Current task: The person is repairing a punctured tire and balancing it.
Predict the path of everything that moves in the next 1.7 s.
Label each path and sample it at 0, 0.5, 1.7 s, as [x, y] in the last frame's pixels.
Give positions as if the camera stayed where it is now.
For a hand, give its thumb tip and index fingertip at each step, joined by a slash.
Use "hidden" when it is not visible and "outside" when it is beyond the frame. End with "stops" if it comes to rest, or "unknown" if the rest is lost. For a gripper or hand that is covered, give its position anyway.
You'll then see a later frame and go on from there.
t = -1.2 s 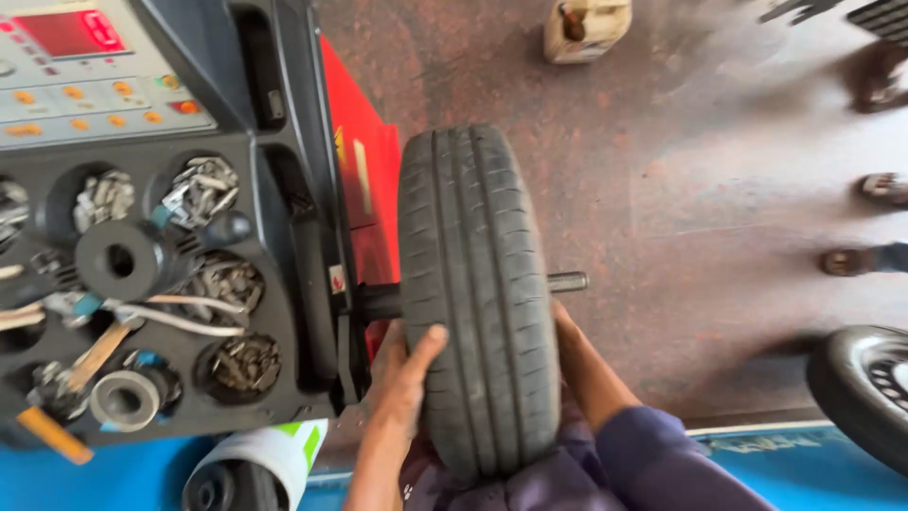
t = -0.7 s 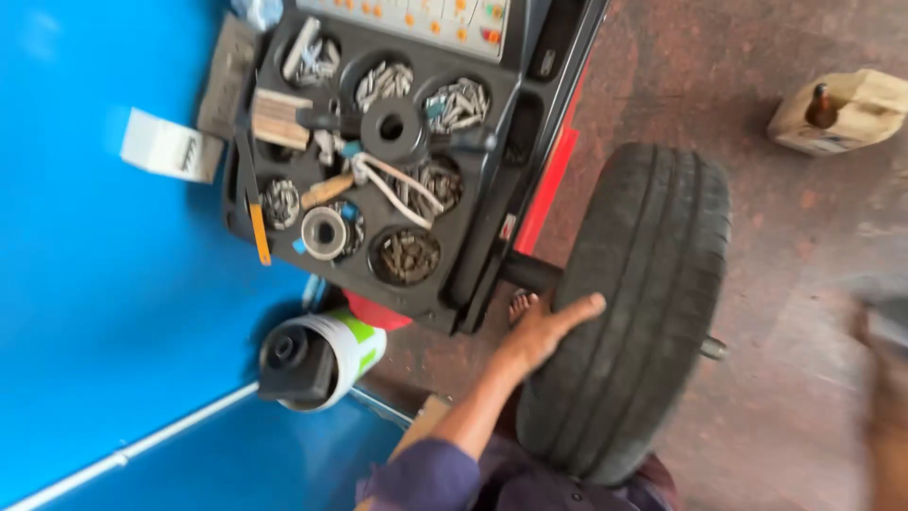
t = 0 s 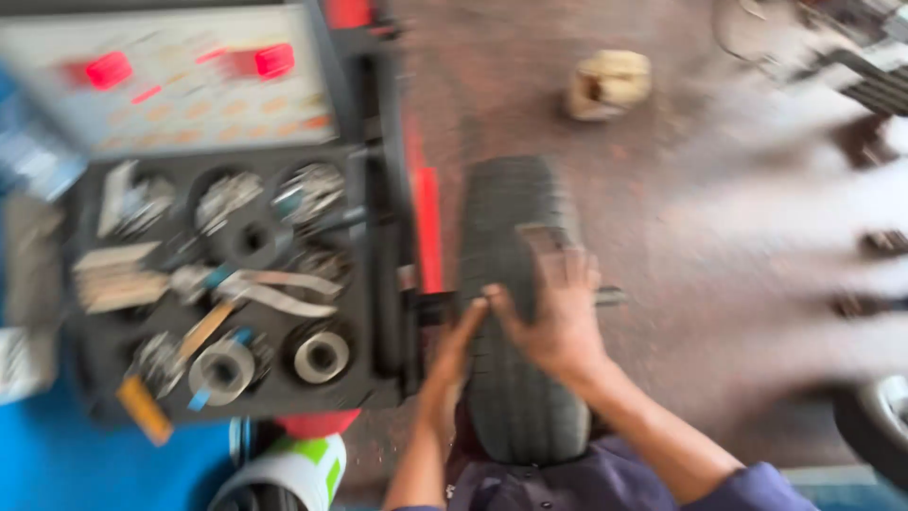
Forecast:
car tire on steel rim: [522, 309] [584, 297] [778, 337]
left hand: [479, 306]/[449, 285] [531, 324]/[514, 319] [681, 323]/[652, 310]
right hand: [487, 297]/[526, 230] [647, 319]/[627, 308] [863, 401]/[828, 388]

